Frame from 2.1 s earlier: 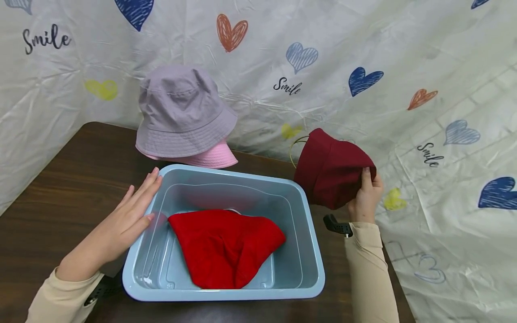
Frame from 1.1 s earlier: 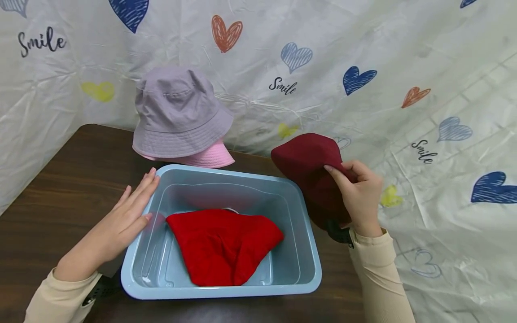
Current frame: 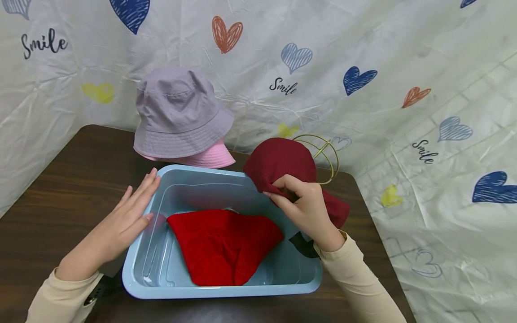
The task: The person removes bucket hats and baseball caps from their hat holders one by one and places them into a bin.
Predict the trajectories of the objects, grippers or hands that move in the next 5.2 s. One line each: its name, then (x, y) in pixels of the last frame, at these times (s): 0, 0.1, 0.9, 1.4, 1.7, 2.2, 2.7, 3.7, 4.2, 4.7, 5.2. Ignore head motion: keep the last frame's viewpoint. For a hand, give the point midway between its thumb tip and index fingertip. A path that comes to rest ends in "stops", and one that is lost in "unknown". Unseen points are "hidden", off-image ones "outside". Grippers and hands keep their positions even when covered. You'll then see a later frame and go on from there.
maroon bucket hat: (285, 167) (281, 166) (281, 174) (266, 180) (246, 186) (211, 225) (207, 248) (195, 254) (205, 253) (215, 253) (217, 252)
right hand: (277, 195) (272, 196) (273, 219) (245, 226) (222, 234) (219, 267) (220, 243) (201, 266) (217, 245) (249, 254) (259, 266)

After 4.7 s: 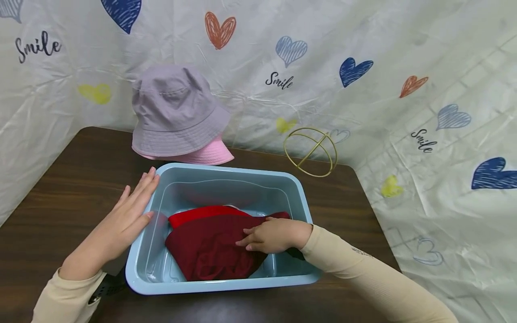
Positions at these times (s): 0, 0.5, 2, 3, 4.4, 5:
right hand: (250, 248) (261, 260) (256, 208) (242, 170) (215, 99) (210, 90)

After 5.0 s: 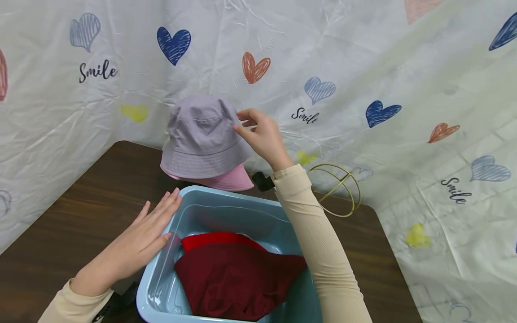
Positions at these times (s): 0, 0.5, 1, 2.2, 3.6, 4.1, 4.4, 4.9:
lavender bucket hat: (205, 139) (205, 139) (205, 139) (200, 142) (199, 146) (202, 133) (208, 140) (211, 152)
right hand: (241, 121) (235, 113) (227, 104) (218, 113) (216, 118) (226, 106) (231, 116) (226, 131)

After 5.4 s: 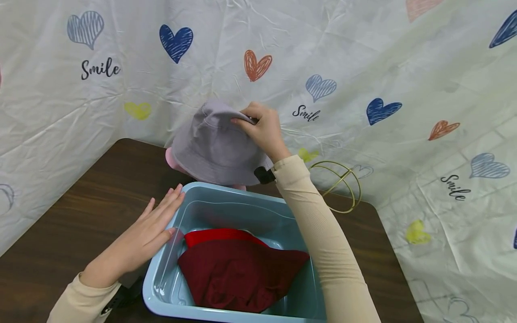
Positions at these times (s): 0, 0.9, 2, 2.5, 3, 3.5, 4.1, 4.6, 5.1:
lavender bucket hat: (220, 145) (225, 154) (242, 168) (246, 182) (246, 181) (247, 194) (239, 227) (235, 244) (231, 256)
right hand: (238, 121) (247, 155) (254, 212) (254, 231) (258, 229) (254, 248) (248, 284) (241, 305) (228, 250)

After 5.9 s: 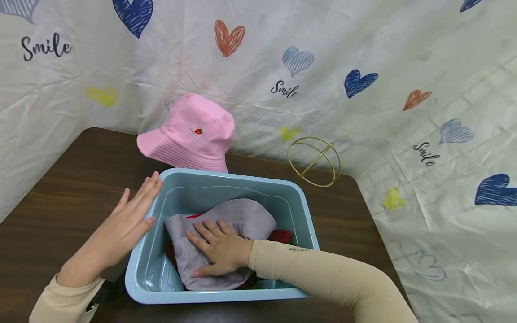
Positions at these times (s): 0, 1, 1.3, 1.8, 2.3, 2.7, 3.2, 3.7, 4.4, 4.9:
lavender bucket hat: (218, 242) (212, 250) (209, 252) (212, 251) (218, 249) stops
right hand: (195, 254) (245, 231) (244, 251) (241, 248) (235, 225) (242, 197) (249, 176) (241, 156) (227, 115) (217, 106)

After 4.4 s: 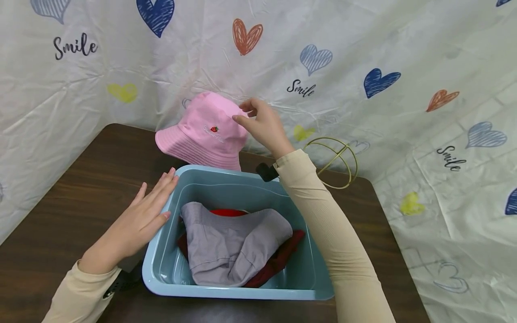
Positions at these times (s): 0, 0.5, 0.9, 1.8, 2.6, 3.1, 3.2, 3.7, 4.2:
pink strawberry bucket hat: (207, 132) (207, 132) (206, 132) (207, 131) (209, 119) (217, 109) (219, 111) (229, 121) (225, 129)
right hand: (243, 113) (233, 104) (228, 105) (226, 103) (239, 87) (253, 72) (253, 73) (253, 88) (243, 111)

